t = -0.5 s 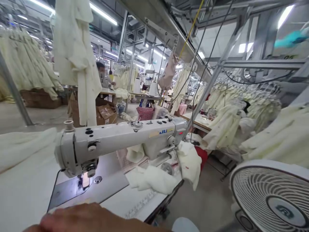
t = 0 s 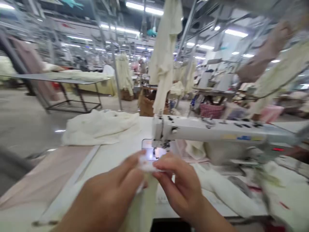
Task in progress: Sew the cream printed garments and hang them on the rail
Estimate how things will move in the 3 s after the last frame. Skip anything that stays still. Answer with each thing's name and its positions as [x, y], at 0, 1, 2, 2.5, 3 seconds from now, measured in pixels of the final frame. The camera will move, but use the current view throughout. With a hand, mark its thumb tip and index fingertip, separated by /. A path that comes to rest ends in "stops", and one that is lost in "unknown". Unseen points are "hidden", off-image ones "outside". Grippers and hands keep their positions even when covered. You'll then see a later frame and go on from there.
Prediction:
cream printed garment: [141, 206] [114, 200] [114, 200] [117, 200] [119, 202]
left hand: [129, 193]/[134, 191] [145, 170]/[146, 171] [150, 167]/[149, 169] [153, 165]/[151, 167] [152, 163]/[151, 164]
right hand: [158, 177]/[157, 166] [152, 182]/[153, 182] [153, 200]/[150, 206] [157, 203]/[150, 205] [159, 199]/[152, 203]

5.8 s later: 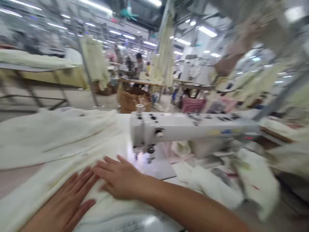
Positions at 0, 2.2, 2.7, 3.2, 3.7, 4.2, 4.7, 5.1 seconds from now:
cream printed garment: [82, 177] [69, 188] [70, 183] [68, 179] [73, 225] [79, 223] [81, 221] [82, 215]
left hand: [89, 204]/[93, 180] [130, 181]/[134, 170] [130, 180]/[135, 167] [115, 176]/[120, 166] [132, 176]/[134, 169] stops

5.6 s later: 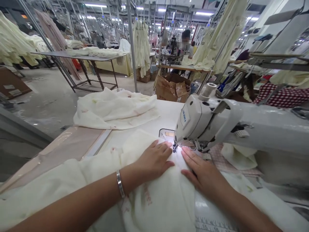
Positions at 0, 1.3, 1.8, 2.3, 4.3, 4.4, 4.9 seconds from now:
cream printed garment: [133, 180] [133, 159] [118, 157] [100, 156] [106, 168] [110, 162] [110, 162]
small cream fabric piece: [268, 205] [268, 205] [268, 205] [268, 205] [252, 215] [264, 231] [253, 231]
left hand: [174, 163]/[173, 154] [166, 150]/[169, 141] unknown
right hand: [183, 169]/[180, 152] [191, 149]/[185, 147] [183, 167]/[182, 158] outside/[192, 198] outside/[299, 212] outside outside

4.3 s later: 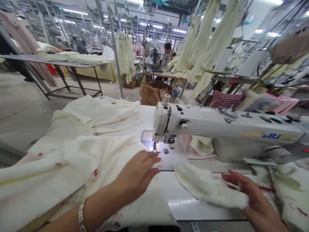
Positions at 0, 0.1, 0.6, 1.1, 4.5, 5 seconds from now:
cream printed garment: [92, 174] [95, 167] [95, 167] [95, 167] [102, 172] [102, 175]
small cream fabric piece: [209, 186] [210, 192] [204, 198] [203, 183] [156, 201] [156, 203]
left hand: [157, 168]/[162, 161] [189, 183]/[196, 175] [191, 163]/[190, 172] [179, 168]/[183, 163] [155, 181]/[155, 168] [158, 183]/[156, 168]
right hand: [235, 192]/[231, 175] [240, 202]/[233, 186] [248, 204]/[239, 196] [265, 213]/[256, 212] [178, 209]/[174, 207] unknown

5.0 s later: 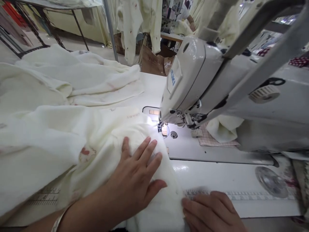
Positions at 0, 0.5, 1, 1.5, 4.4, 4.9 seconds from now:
cream printed garment: [92, 158] [64, 142] [65, 108] [13, 183] [30, 178] [49, 164]
small cream fabric piece: [157, 187] [141, 173] [135, 129] hidden hidden hidden
left hand: [164, 179]/[162, 157] [155, 150]/[157, 133] [150, 112]/[155, 101] [147, 139]/[145, 136] [152, 131]/[152, 129] [165, 160]/[162, 136]

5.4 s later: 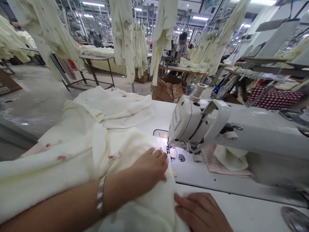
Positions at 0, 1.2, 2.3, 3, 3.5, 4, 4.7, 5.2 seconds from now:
cream printed garment: [106, 168] [103, 158] [83, 187] [42, 214] [72, 203] outside [54, 228] [89, 196]
left hand: [168, 184]/[167, 169] [167, 184]/[169, 164] [161, 184]/[158, 182] outside outside outside outside [157, 153]/[157, 156]

